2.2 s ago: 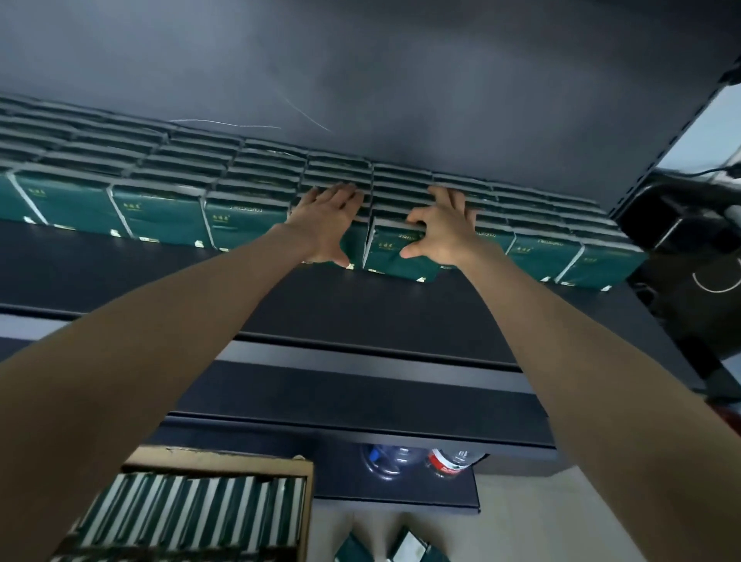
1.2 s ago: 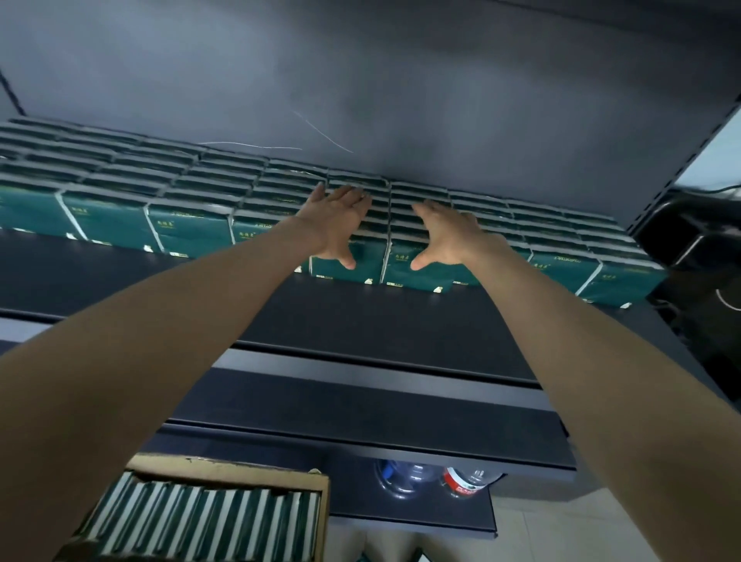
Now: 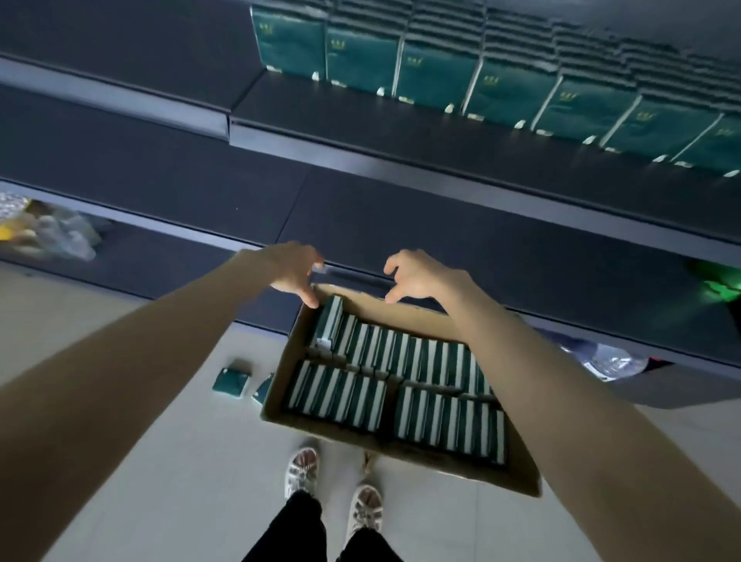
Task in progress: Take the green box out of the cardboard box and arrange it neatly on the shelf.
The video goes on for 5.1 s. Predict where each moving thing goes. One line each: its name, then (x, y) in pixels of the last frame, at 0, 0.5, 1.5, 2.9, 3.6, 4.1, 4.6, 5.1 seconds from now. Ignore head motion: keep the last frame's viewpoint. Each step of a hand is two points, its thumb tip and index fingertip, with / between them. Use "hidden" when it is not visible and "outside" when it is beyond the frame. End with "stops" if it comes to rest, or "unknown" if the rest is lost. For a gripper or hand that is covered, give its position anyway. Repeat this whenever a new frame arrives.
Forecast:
green box: (329, 322) (329, 322) (359, 326) outside outside stops
left hand: (323, 304)/(322, 261) (299, 333)/(290, 325) (316, 332)/(314, 308) outside (723, 162)/outside outside outside (717, 32)/outside
right hand: (386, 300)/(385, 272) (320, 329)/(340, 329) (364, 338)/(370, 331) outside outside outside outside outside

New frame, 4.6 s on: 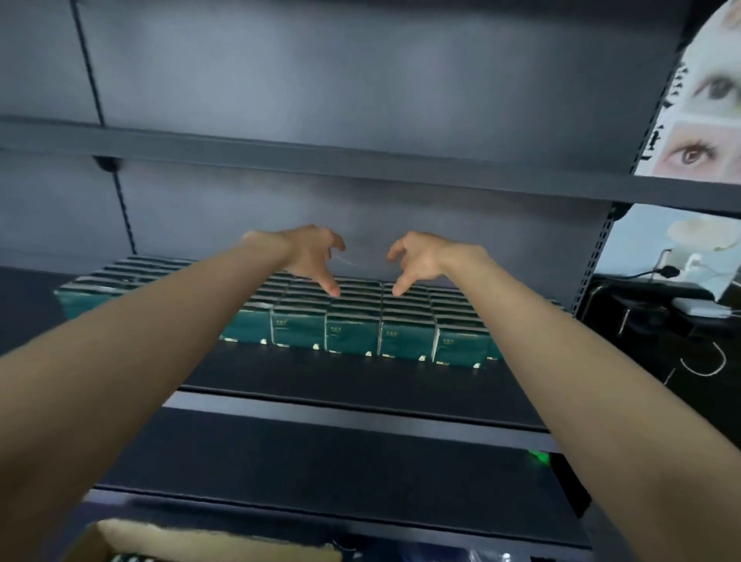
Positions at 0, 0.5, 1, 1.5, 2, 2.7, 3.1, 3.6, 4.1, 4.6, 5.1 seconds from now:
green box: outside outside outside outside outside outside outside outside (424, 447) (506, 358) (510, 350)
left hand: (340, 294)/(342, 243) (104, 318)/(140, 259) (8, 432)/(56, 378) (11, 560)/(48, 522) outside outside outside (200, 558)/(229, 493) (401, 443)/(396, 410) (450, 358)/(452, 311) (466, 358)/(470, 307)
right hand: (393, 293)/(387, 256) (189, 314)/(210, 273) (102, 416)/(125, 380) (74, 560)/(107, 533) outside outside outside (232, 555)/(230, 537) (425, 451)/(428, 421) (508, 363)/(513, 333) (510, 352)/(510, 325)

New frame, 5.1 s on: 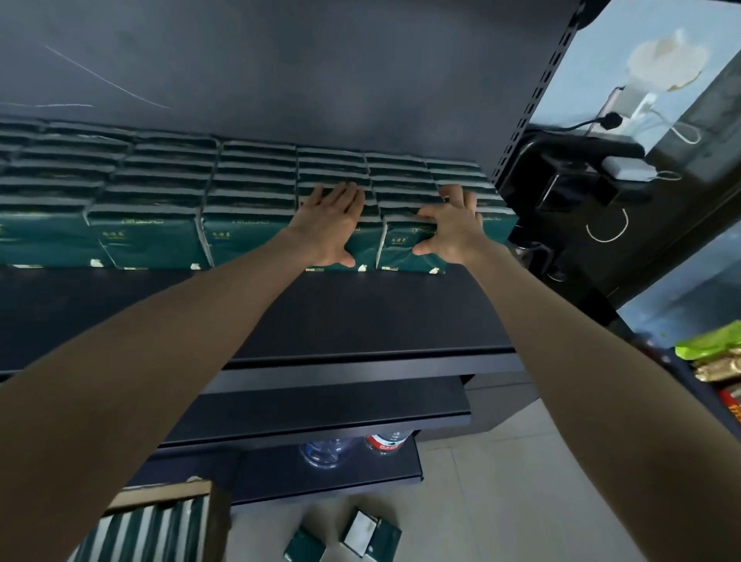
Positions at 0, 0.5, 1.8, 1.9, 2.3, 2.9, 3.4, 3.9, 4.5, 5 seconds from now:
green box: outside outside outside outside outside outside outside outside outside (167, 509)
right hand: (411, 247)/(415, 207) (407, 253)/(407, 186) unknown

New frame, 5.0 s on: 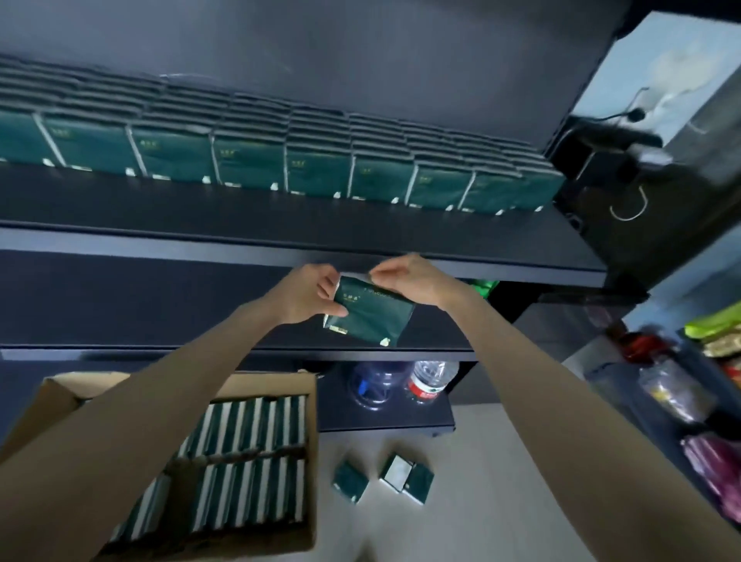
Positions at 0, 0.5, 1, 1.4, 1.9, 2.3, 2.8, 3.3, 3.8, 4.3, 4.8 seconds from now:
green box: (369, 309) (517, 238) (567, 194) (547, 192) (553, 192) (553, 192) (553, 192) (553, 192) hidden hidden hidden
left hand: (344, 317)/(338, 292) (482, 248)/(476, 210) (507, 198)/(518, 143) (493, 202)/(503, 150) (492, 201)/(503, 150) (501, 171)/(498, 120) (343, 163)/(338, 106) (103, 259)/(105, 198) (19, 397)/(50, 352) (49, 497)/(90, 435) (66, 514)/(97, 452)
right hand: (370, 277)/(365, 276) (511, 245)/(510, 229) (564, 197)/(565, 173) (540, 198)/(542, 171) (536, 202)/(536, 159) (545, 166)/(535, 128) (409, 160)/(403, 116) (201, 242)/(196, 202) (97, 383)/(117, 360) (105, 487)/(138, 464) (117, 494)/(139, 496)

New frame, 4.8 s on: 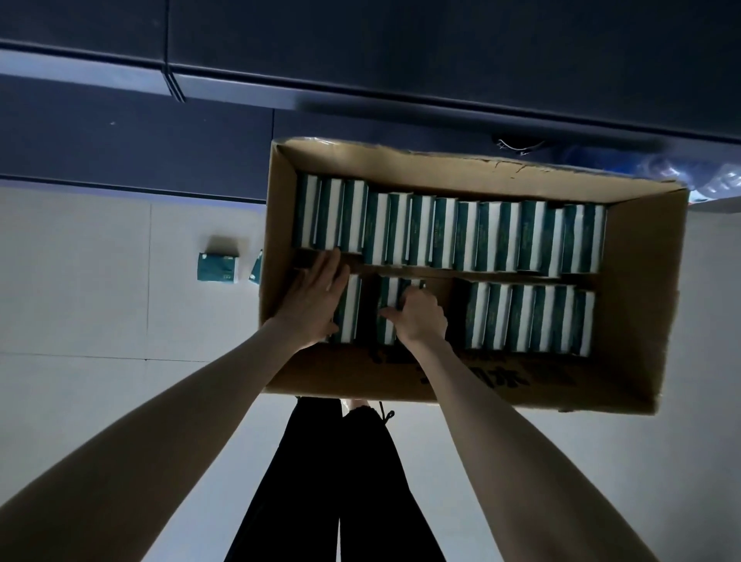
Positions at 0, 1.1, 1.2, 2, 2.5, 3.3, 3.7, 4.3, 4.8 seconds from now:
green box: (387, 309) (387, 309) (387, 309) (387, 309) (387, 309) (387, 309) (387, 309) (387, 309) (418, 302)

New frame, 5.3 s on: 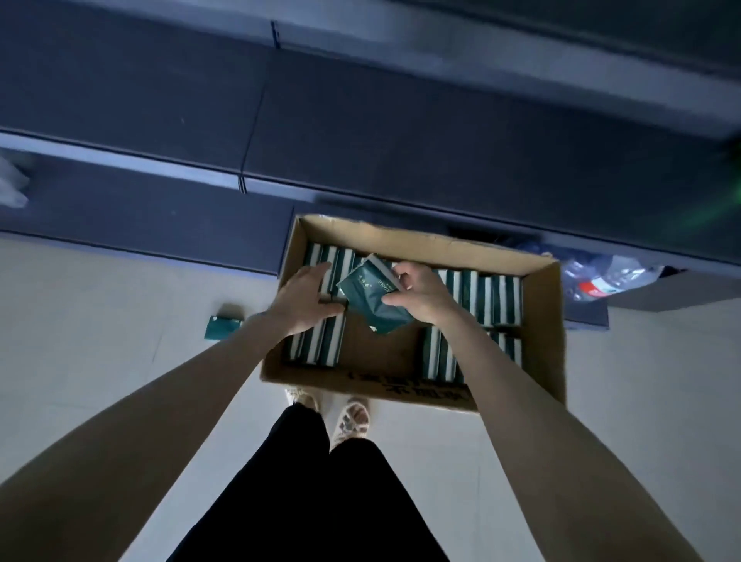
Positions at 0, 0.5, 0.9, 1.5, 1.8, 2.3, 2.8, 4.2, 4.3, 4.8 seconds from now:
green box: (375, 294) (391, 34) outside outside outside stops
green box: (431, 352) (431, 352) (431, 352) (431, 352) (431, 352) (431, 352) (431, 352) (426, 344) (427, 344) (463, 265)
left hand: (342, 306)/(330, 260) (353, 61)/(319, 10) outside outside outside outside (463, 60)/outside (396, 334)/(407, 292) (396, 333)/(406, 291) (431, 268)/(446, 199)
right hand: (381, 299)/(386, 281) (396, 44)/outside outside outside outside outside (584, 54)/outside (429, 341)/(434, 344) (435, 337)/(433, 340) (482, 247)/(479, 246)

